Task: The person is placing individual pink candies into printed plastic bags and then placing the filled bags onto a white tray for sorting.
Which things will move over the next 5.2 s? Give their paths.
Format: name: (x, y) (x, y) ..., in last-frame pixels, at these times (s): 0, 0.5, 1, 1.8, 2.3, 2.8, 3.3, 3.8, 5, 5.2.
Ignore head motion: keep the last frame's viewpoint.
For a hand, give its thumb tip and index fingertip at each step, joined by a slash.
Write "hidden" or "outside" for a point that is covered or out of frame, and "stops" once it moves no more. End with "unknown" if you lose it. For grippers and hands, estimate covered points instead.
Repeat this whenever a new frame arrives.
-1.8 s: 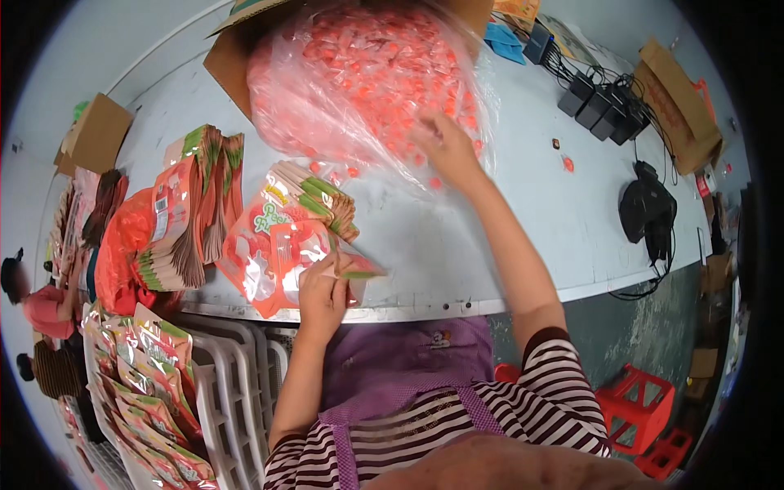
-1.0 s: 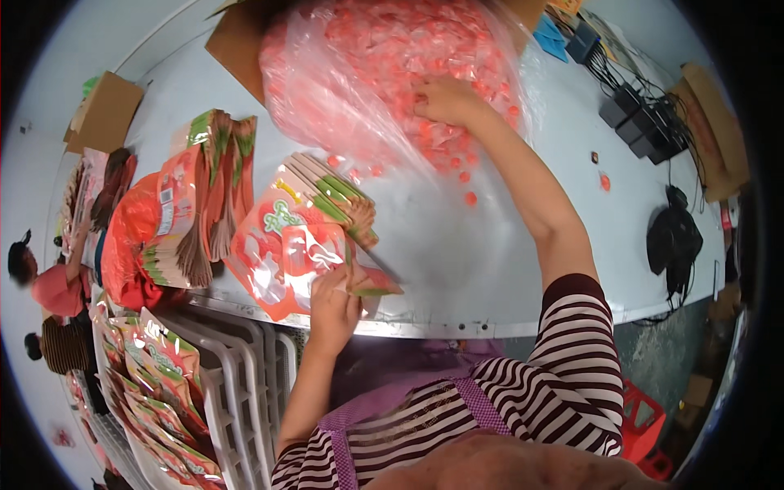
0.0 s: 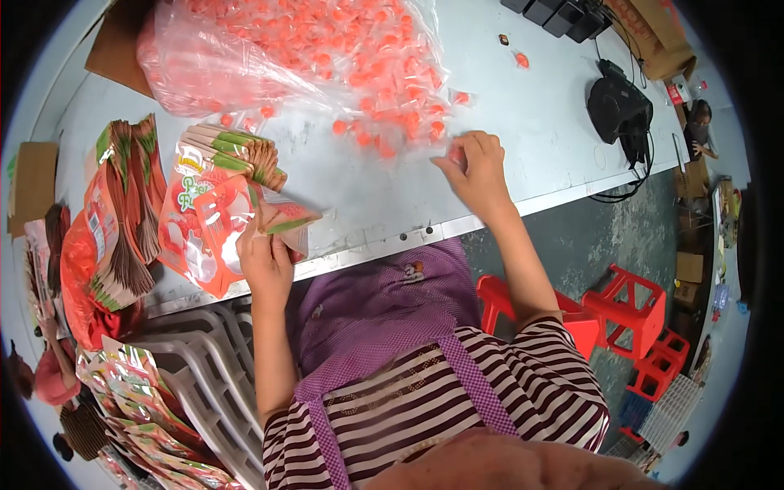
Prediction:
right hand: (443, 163)/(454, 147) (458, 118)/(454, 99) (461, 143)/(464, 131) (435, 152)/(433, 121) (452, 168)/(455, 137) (432, 162)/(438, 126) (414, 175)/(414, 144) (423, 178)/(426, 149) (423, 149)/(423, 125) (410, 135)/(405, 108)

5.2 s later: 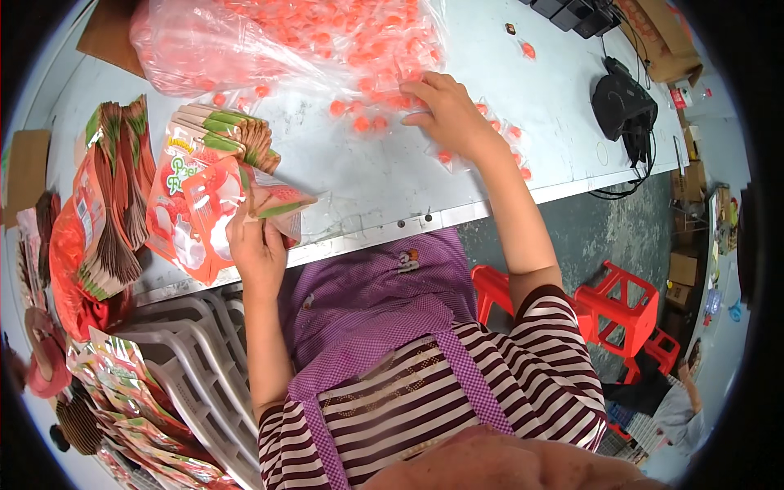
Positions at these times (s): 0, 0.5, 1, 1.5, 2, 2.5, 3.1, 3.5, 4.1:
right hand: (411, 118)/(406, 90) (437, 139)/(419, 114) (446, 139)/(431, 112) (423, 144)/(429, 101) (430, 139)/(434, 108) (433, 135)/(435, 98) (415, 145)/(413, 129) (433, 153)/(430, 110) (428, 153)/(435, 138)

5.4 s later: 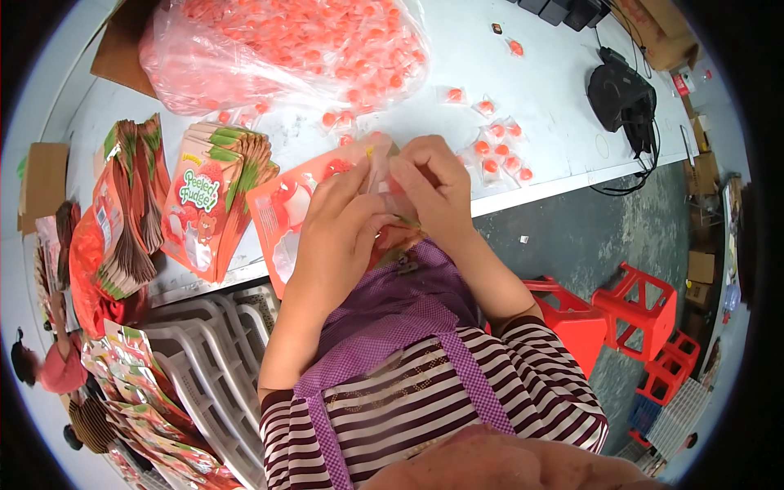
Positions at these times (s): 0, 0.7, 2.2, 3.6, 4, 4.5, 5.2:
printed pink candy pouch: (328, 211) (351, 225) (360, 288) (389, 196) (364, 197) (363, 223) (308, 230)
handful of wrapped pink candies: (398, 190) (395, 236) hidden hidden hidden hidden hidden
handful of wrapped pink candies: (502, 152) (502, 152) (488, 149) (518, 172) (400, 184) (376, 217) hidden
left hand: (378, 219)/(375, 209) (376, 250)/(373, 240) (331, 311)/(308, 296) (390, 231)/(387, 218) (379, 221)/(378, 213) (372, 248)/(357, 247) (290, 257)/(275, 256)
right hand: (401, 167)/(401, 164) (402, 253)/(388, 232) (467, 162)/(478, 131) (561, 139)/(530, 156) (413, 176)/(406, 159) (378, 274)/(382, 239) (426, 138)/(434, 117)

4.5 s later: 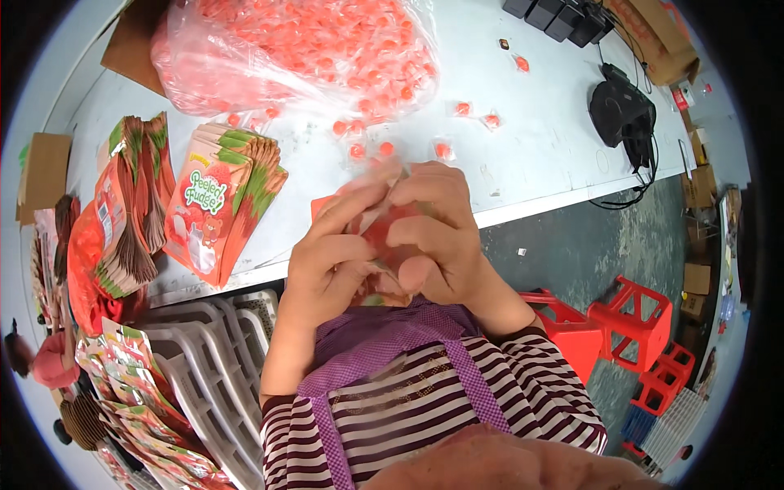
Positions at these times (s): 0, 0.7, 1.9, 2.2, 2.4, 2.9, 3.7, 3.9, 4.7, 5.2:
printed pink candy pouch: (374, 233) (322, 237) (331, 293) (335, 300) (340, 278) (304, 300) (309, 325) (301, 338) (287, 364) outside
left hand: (382, 257)/(367, 256) (303, 263)/(287, 262) (320, 304)/(313, 306) (334, 357)/(296, 284) (351, 323)/(315, 260) (298, 333)/(297, 313) (307, 336)/(299, 325) (302, 341)/(291, 331) (311, 390)/(289, 343) outside
right hand: (392, 282)/(394, 249) (431, 151)/(440, 131) (384, 327)/(367, 302) (392, 303)/(368, 297) (375, 292)/(352, 284) (353, 282)/(349, 251) (340, 311)/(336, 296) (328, 317)/(326, 308) (310, 320)/(317, 305) (298, 292)/(275, 294)

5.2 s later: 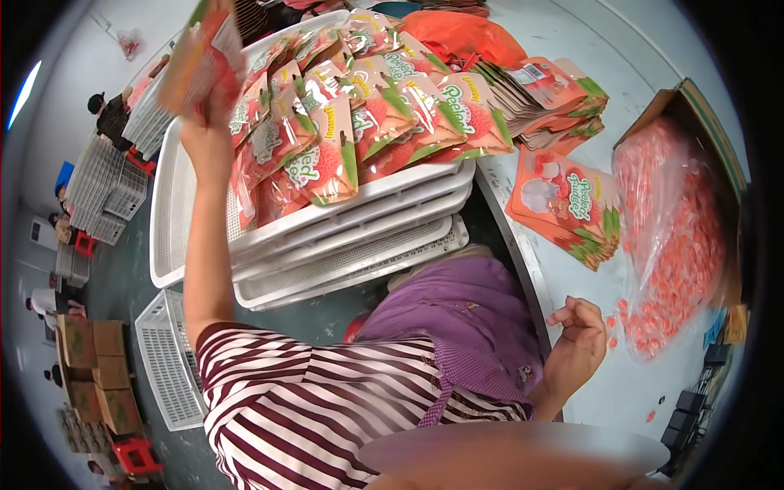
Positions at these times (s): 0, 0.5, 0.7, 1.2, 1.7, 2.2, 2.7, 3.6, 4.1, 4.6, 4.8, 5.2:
printed pink candy pouch: (202, 61) (246, 147) (248, 166) (248, 166) (248, 166) (248, 166) (248, 166) hidden hidden hidden hidden hidden
printed pink candy pouch: (564, 198) (564, 198) (564, 198) (564, 209) (559, 223) (567, 218) (560, 246) (548, 250) stops
handful of wrapped pink candies: (612, 333) (612, 333) (612, 333) (612, 333) (612, 333) (612, 333) (612, 333) (614, 330) (599, 376) (597, 395) (597, 395) (604, 395)
left hand: (219, 101)/(217, 88) (259, 186)/(247, 157) (414, 234)/(425, 193) (545, 252)/(559, 230) (532, 255)/(543, 249) (560, 267)/(561, 262) (551, 283)/(574, 288) (554, 274)/(554, 266) (555, 273)/(555, 266) (552, 267)/(552, 261) stops
right hand: (596, 331)/(574, 304) (575, 311)/(550, 302) (573, 318)/(546, 310) (583, 316)/(576, 304) (578, 261)/(575, 265) (554, 275)/(557, 285) (563, 300)/(578, 281) (596, 308)/(615, 309) (588, 365)/(595, 362) (614, 426)/(614, 418) (609, 418)/(613, 413) (580, 397)/(609, 397)

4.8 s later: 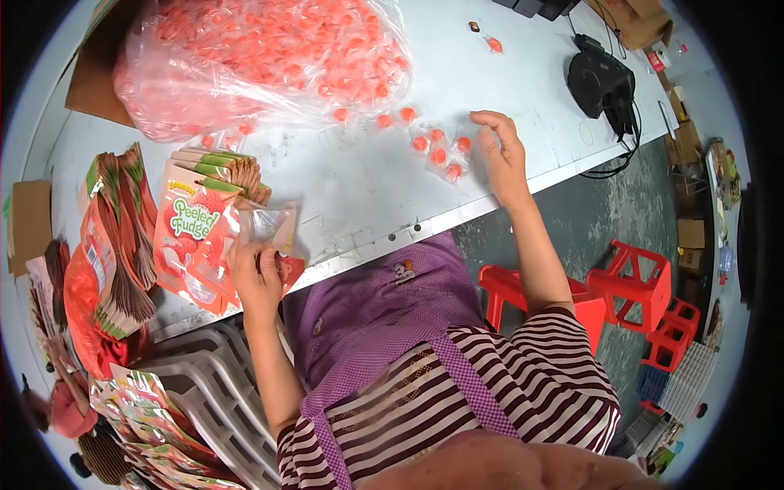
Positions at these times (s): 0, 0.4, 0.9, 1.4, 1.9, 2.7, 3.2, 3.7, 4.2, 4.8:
handful of wrapped pink candies: (442, 153) (441, 152) (426, 142) (443, 133) (465, 121) stops
right hand: (479, 132)/(474, 121) (442, 174)/(448, 132) (407, 150)/(404, 111) (402, 92)/(400, 67) (412, 117)/(408, 105) (408, 103)/(408, 87) (444, 106)/(447, 97) (404, 130)/(403, 122) (378, 112)/(376, 91) (402, 131)/(401, 104)

